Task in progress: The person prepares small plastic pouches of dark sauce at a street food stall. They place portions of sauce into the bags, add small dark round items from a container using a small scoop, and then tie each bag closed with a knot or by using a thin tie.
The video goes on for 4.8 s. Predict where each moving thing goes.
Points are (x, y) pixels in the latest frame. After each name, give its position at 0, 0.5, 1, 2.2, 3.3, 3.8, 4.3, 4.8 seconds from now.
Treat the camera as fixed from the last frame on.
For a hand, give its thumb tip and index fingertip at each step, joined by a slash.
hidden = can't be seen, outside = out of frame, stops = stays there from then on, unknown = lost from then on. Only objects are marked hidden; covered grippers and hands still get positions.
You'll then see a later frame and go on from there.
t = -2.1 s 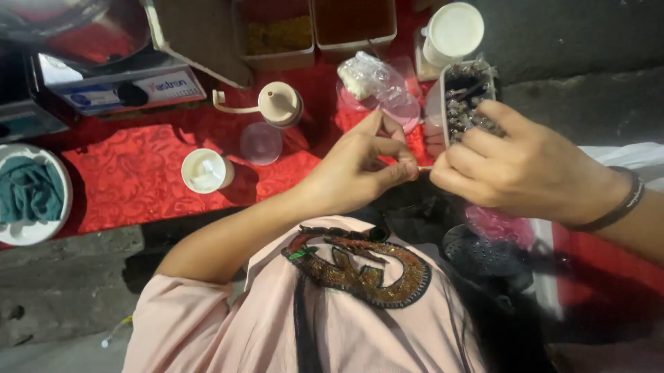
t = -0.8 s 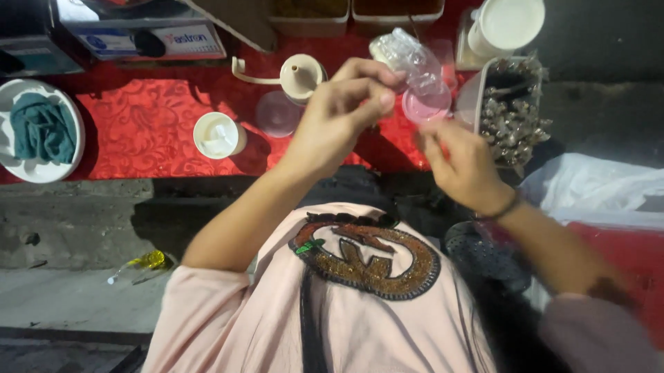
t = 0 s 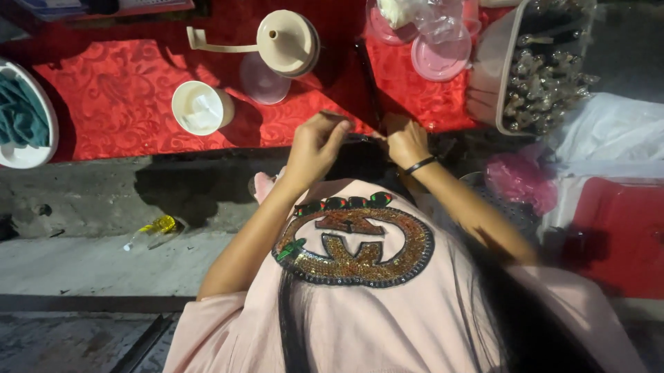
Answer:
slim plastic sauce pouch: (369, 91) (404, 119) (444, 156) (529, 178) (523, 131) (514, 127) (510, 120) hidden
left hand: (349, 124)/(351, 127) (406, 127)/(419, 103) (440, 173)/(450, 163) (485, 200)/(498, 184) (507, 119)/(536, 65) (508, 125)/(534, 64) (510, 125)/(533, 62) (420, 154)/(404, 151)
right hand: (379, 135)/(390, 137) (411, 117)/(406, 116) (501, 146)/(492, 142) (580, 187)/(621, 136) (517, 147)/(548, 121) (509, 143)/(526, 125) (512, 132)/(517, 126) (483, 100)/(493, 132)

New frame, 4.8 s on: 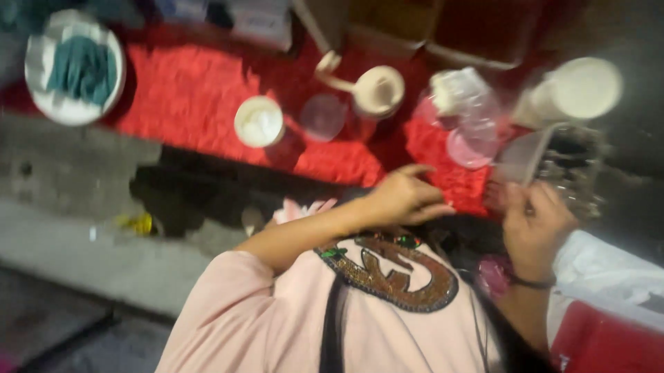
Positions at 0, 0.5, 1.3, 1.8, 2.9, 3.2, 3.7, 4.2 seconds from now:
slim plastic sauce pouch: hidden hidden hidden hidden (401, 181) (397, 194) (326, 134) (407, 198)
left hand: (451, 212)/(435, 207) (276, 130)/(265, 112) (252, 104)/(250, 109) (272, 114)/(253, 120) (386, 185)/(389, 165) (349, 209)/(348, 200) (312, 123)/(311, 121) (408, 202)/(402, 203)
right hand: (515, 183)/(517, 212) (441, 166)/(439, 163) (444, 178)/(439, 177) (428, 179)/(423, 176) (415, 166)/(414, 163) (451, 185)/(452, 182) (386, 211)/(386, 170) (405, 199)/(412, 204)

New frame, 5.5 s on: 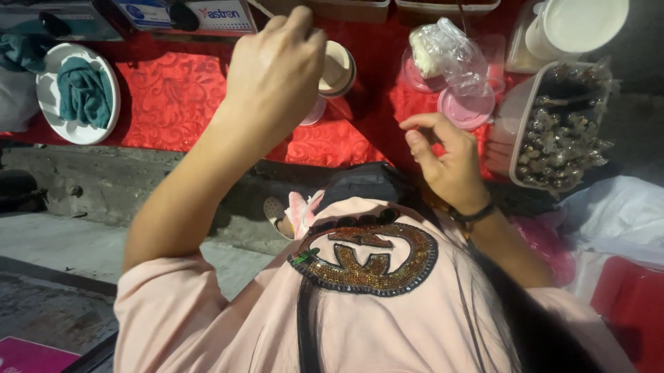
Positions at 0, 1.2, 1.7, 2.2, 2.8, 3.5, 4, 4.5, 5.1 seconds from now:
squeeze bottle of dark sauce with cream cap: (337, 73) (337, 73) (337, 73) (337, 73) (332, 74) (426, 13) outside outside (442, 10)
slim plastic sauce pouch: hidden (297, 41) (299, 52) hidden hidden (245, 191) (344, 146) (323, 138) (316, 150)
left hand: (300, 59)/(303, 60) (274, 40)/(289, 33) (292, 52)/(299, 47) (307, 53)/(308, 45) (303, 59)/(311, 50) (249, 153)/(244, 141) (353, 131)/(362, 132) (336, 124)/(350, 128) (330, 132)/(348, 130)
right hand: (411, 132)/(404, 127) (391, 131)/(377, 124) (385, 132)/(381, 127) (393, 136)/(381, 131) (313, 105)/(339, 39) (332, 45)/(299, 39) (398, 58)/(347, 64) outside/(368, 11) outside/(406, 1)

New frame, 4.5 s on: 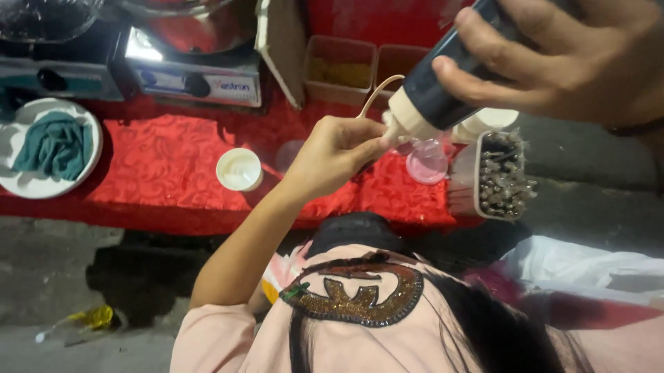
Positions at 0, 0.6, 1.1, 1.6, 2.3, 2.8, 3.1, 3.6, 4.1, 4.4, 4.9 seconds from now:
squeeze bottle of dark sauce with cream cap: (477, 57) (469, 70) (413, 108) (349, 135) stops
slim plastic sauce pouch: (376, 155) (374, 162) (341, 172) (347, 169) (424, 193) (401, 199) (414, 182) (399, 190) (444, 183) (443, 182) (456, 182)
left hand: (389, 142)/(396, 147) (391, 145)/(398, 147) (359, 133)/(367, 133) (366, 143)/(370, 145) (424, 188)/(427, 203) (413, 189)/(409, 200) (418, 194)/(417, 200) (419, 181)/(417, 190) (444, 176)/(445, 184) (446, 170)/(435, 183) (459, 184)/(462, 180)
right hand: (467, 46)/(446, 59) (476, 62)/(454, 62) (391, 131)/(416, 80) (339, 163)/(359, 119) (430, 181)/(431, 182) (451, 181)/(448, 179) (435, 186)/(430, 176) (436, 202)/(431, 200) (447, 187)/(440, 200) (444, 176)/(455, 196) (450, 185)/(453, 173)

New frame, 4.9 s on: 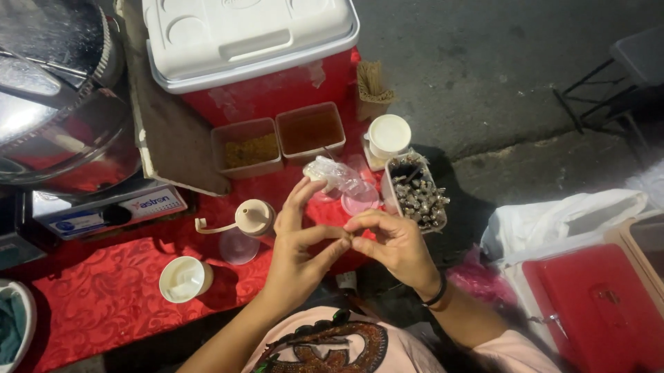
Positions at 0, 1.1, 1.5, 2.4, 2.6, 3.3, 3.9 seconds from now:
slim plastic sauce pouch: (350, 239) (346, 260) (340, 259) (345, 244) stops
left hand: (350, 243)/(352, 238) (348, 256)/(345, 252) (340, 251)/(338, 252) (338, 242)/(341, 244) (341, 240)/(343, 240) (350, 243)/(346, 242) (351, 239)/(356, 237)
right hand: (350, 242)/(347, 230) (351, 253)/(352, 250) (345, 256)/(347, 261) (350, 243)/(350, 245) (348, 236)/(347, 243) (352, 235)/(348, 241) (343, 242)/(337, 227)

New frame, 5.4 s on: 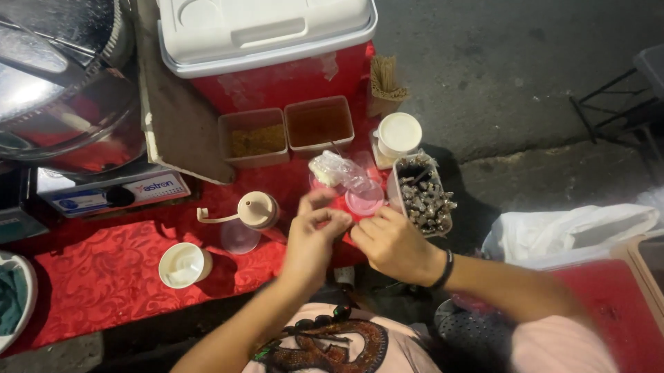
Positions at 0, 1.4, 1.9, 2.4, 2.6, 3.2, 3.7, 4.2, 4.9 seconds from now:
slim plastic sauce pouch: (350, 226) (351, 281) (358, 275) (357, 265) (359, 268) (355, 261) (354, 249) (365, 237) (355, 234)
left hand: (350, 217)/(352, 220) (356, 271)/(353, 262) (361, 270)/(363, 264) (352, 261)/(351, 259) (354, 264)/(355, 262) (352, 260)/(349, 258) (350, 245)/(347, 247) (362, 259)/(363, 255) (352, 237)/(356, 234)
right hand: (359, 237)/(354, 234) (351, 263)/(356, 272) (360, 255)/(363, 266) (359, 260)/(361, 260) (358, 266)/(360, 266) (354, 266)/(355, 256) (357, 242)/(359, 247) (371, 235)/(362, 244) (360, 230)/(359, 229)

